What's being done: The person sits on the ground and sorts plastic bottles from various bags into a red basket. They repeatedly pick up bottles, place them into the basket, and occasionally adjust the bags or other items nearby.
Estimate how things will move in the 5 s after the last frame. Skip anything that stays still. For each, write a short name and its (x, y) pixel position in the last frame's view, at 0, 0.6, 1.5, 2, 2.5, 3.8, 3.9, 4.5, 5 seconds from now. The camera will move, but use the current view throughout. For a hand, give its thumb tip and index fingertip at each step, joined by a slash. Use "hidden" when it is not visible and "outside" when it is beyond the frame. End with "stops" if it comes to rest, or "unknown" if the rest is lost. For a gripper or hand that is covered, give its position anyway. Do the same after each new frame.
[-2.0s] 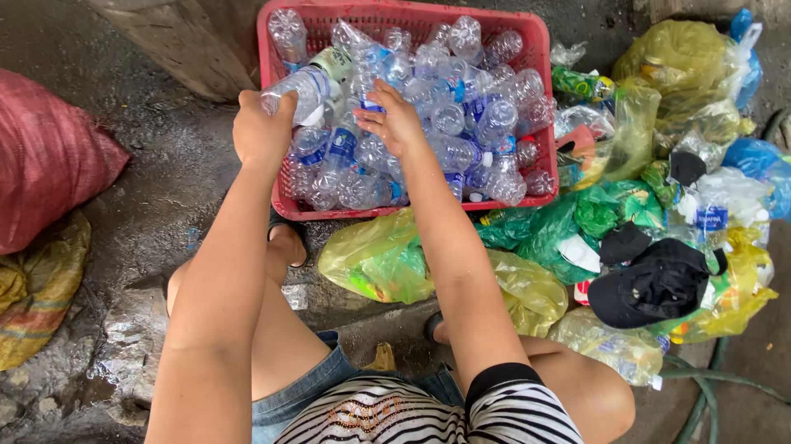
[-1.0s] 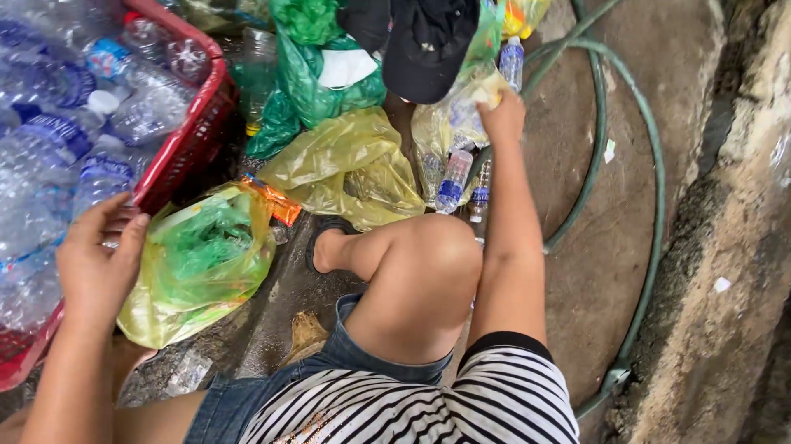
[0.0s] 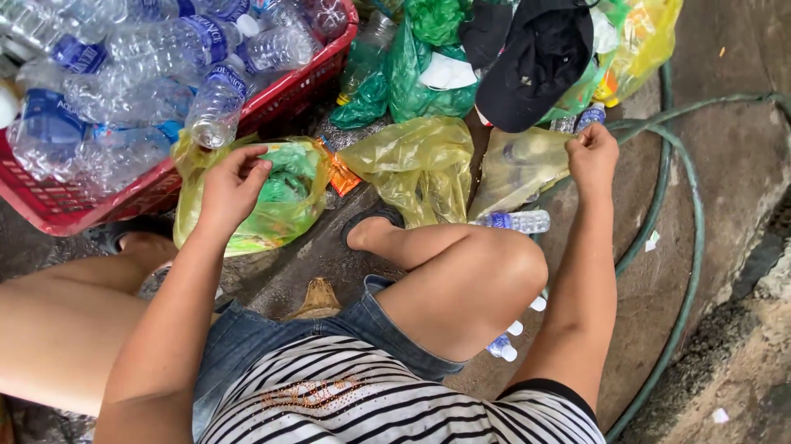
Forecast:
pale yellow plastic bag: (519, 166) (380, 167) (289, 154) (303, 153) (303, 172) (303, 172) (303, 172) (316, 174) (314, 179)
clear bottle with blue label: hidden hidden (310, 146) (334, 122) (188, 150) (54, 64) stops
white and orange drink bottle: hidden hidden (254, 170) (274, 179) stops
white face mask: (447, 72) (447, 72) (447, 72) (447, 72) (447, 72) (447, 72) (447, 72) (447, 72) (390, 84)
left hand: (266, 166)/(262, 151) (341, 194)/(334, 145) (196, 194)/(185, 169) (248, 208)/(241, 180) (140, 216)/(93, 170) (106, 188)/(58, 154) (122, 190)/(84, 159) (265, 206)/(269, 183) (274, 207)/(280, 189)
right hand: (573, 143)/(579, 146) (407, 163)/(406, 153) (299, 164)/(313, 138) (355, 84)/(373, 85) (216, 76)/(241, 95) (342, 146)/(339, 142) (348, 135)/(348, 130) (425, 77)/(434, 61) (370, 125)/(374, 111)

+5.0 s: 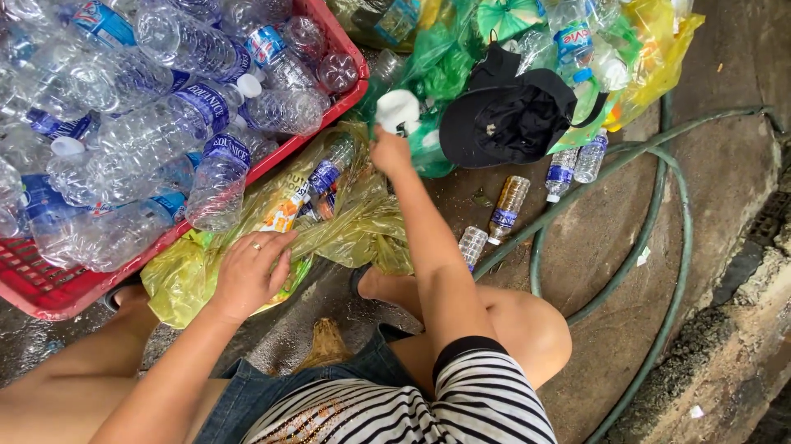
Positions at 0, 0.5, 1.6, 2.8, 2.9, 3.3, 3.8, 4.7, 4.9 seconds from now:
pale yellow plastic bag: (319, 203) (313, 207) (328, 230) stops
black baseball cap: (509, 121) (509, 121) (477, 167) (543, 164) stops
light green bag of rubbish: (591, 74) (591, 74) (591, 74) (578, 121) (571, 126) (540, 158) (535, 168) (492, 213) (492, 213)
bright yellow plastic bag: (658, 52) (658, 52) (658, 52) (658, 52) (658, 52) (658, 52) (658, 52) (627, 95) (624, 87)
white face mask: (397, 111) (406, 94) (424, 144) stops
left hand: (287, 254)/(293, 236) (295, 256)/(302, 237) (288, 251)/(286, 233) (337, 169)/(345, 120) (339, 170)/(345, 119) (337, 171)/(343, 119) (348, 153)/(343, 107) (338, 166)/(335, 119) (343, 165)/(338, 117)
right hand: (372, 142)/(376, 126) (389, 118)/(401, 99) (471, 157)/(474, 148) (509, 168)/(522, 165) (503, 176)/(515, 173) (464, 219)/(474, 220) (548, 126)/(568, 109) (546, 131)/(551, 139) (529, 146)/(531, 154)

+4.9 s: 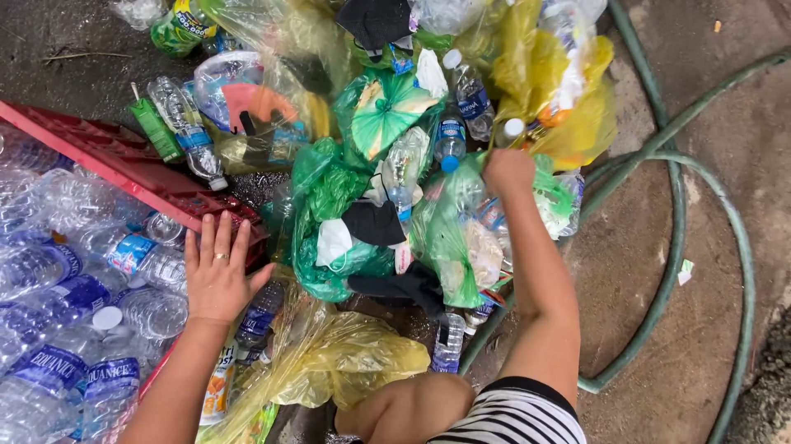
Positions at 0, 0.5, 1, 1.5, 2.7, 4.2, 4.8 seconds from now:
bright yellow plastic bag: (556, 86) (486, 138) (395, 189) outside outside hidden outside
yellow bag holding bottles: (525, 136) (447, 142) stops
clear bottle with blue label: hidden hidden hidden hidden (210, 255) (199, 395) outside
left hand: (271, 265)/(245, 222) (271, 261)/(242, 215) (271, 261)/(234, 216) (316, 392)/(264, 333) outside outside outside
right hand: (491, 157)/(499, 164) (478, 161)/(507, 152) (514, 115)/(520, 113) (141, 328)/(138, 310) (208, 333)/(220, 324) outside/(190, 366) (278, 405)/(269, 353)

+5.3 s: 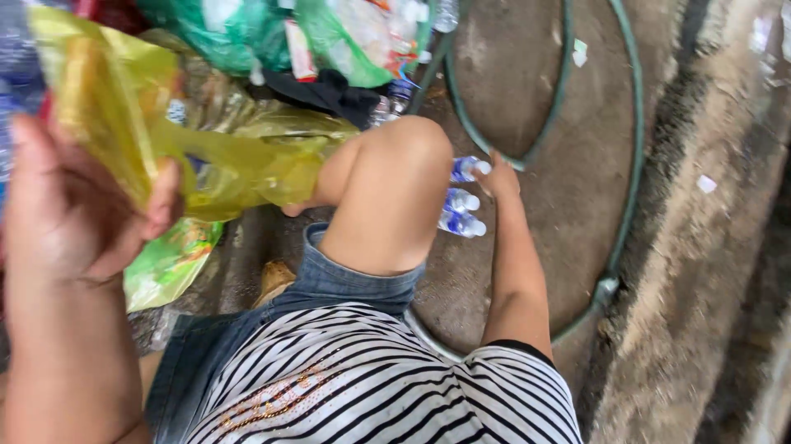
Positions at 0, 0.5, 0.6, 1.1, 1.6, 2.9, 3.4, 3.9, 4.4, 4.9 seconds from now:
bright yellow plastic bag: (167, 136) (127, 151) (118, 155) (159, 214) (108, 217) (93, 241) (104, 237) (117, 241) (42, 274) outside
clear bottle with blue label: (198, 170) (166, 154) (160, 159) hidden hidden hidden hidden hidden hidden hidden
clear bottle with blue label: (467, 169) (481, 107) (484, 82) (196, 124) outside outside outside outside outside hidden
left hand: (2, 120)/(111, 68) outside/(82, 102) outside/(65, 101) (196, 220)/(111, 174) outside/(18, 204) (22, 208)/outside outside/(11, 201) outside outside outside
right hand: (470, 172)/(494, 150) (515, 101)/(521, 99) (539, 76)/(541, 76) outside/(245, 9) outside outside outside outside outside outside

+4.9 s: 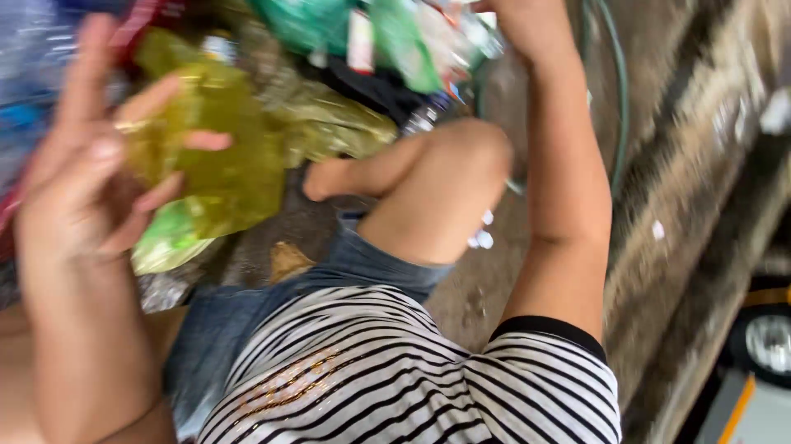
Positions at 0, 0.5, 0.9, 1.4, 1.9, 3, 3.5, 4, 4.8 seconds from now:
bright yellow plastic bag: (210, 148) (249, 117) (258, 138) (263, 139) (263, 143) (71, 94) outside outside outside
clear bottle with blue label: hidden (457, 197) (550, 114) (285, 206) hidden hidden hidden hidden hidden
left hand: (127, 153)/(121, 48) (176, 114)/(184, 28) (107, 30)/outside outside outside unknown
right hand: (486, 6)/(493, 2) (460, 203)/(475, 191) (575, 156)/(597, 152) (325, 178)/(307, 123) (467, 229)/(491, 221) (262, 111)/(266, 96) outside outside outside

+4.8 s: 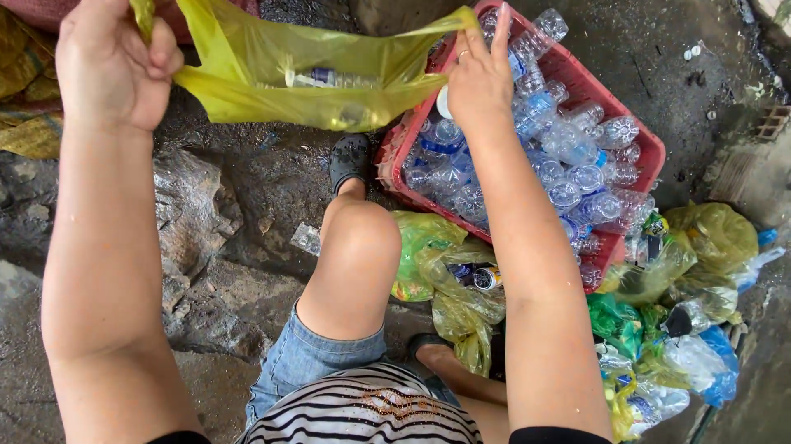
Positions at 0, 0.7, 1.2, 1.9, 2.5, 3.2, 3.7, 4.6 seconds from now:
pale yellow plastic bag: (470, 281) (470, 281) (470, 281) (470, 281) (476, 275) (499, 278) (482, 276) (482, 276)
bright yellow plastic bag: (315, 74) (315, 110) (335, 125) stops
white and orange drink bottle: (486, 279) (486, 279) (486, 279) (517, 290) (597, 248) (617, 264) stops
clear bottle with blue label: hidden hidden (483, 274) (483, 274) (483, 274) (496, 266) (544, 320) (562, 286)
left hand: outside/(140, 14) (249, 133)/(261, 117) unknown
right hand: (455, 75)/(462, 67) (427, 163)/(426, 144) (467, 302)/(468, 298) (518, 304)/(539, 303) (566, 257)/(606, 260) (456, 259)/(466, 250) (552, 336)/(558, 328) (551, 302)/(555, 286)

